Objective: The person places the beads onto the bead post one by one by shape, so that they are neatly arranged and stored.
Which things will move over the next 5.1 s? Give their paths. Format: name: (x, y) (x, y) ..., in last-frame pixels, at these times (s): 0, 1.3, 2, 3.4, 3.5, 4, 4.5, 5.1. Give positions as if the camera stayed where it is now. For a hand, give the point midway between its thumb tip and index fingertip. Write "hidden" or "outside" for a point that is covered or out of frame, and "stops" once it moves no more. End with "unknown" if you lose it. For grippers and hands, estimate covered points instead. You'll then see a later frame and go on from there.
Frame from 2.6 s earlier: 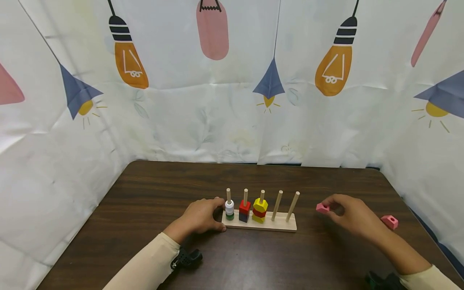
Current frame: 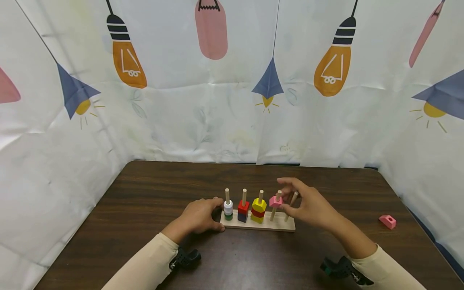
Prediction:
pink triangular bead: (276, 201) (272, 218) stops
pink triangular bead: (388, 222) (388, 222) (388, 222) (378, 220) (373, 219) (342, 210) (320, 201) (312, 189)
right hand: (274, 197) (280, 211) (338, 209) (372, 217) (367, 216) (337, 212) (316, 205) (307, 194)

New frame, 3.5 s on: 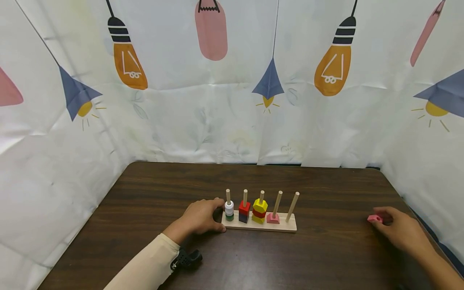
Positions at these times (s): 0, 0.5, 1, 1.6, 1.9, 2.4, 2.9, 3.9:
pink triangular bead: (375, 219) (343, 211) (321, 202) (312, 190) (304, 187) (287, 188) (279, 191) (275, 209)
right hand: (369, 217) (339, 212) (317, 206) (308, 194) (299, 191) (282, 192) (274, 195) (272, 198)

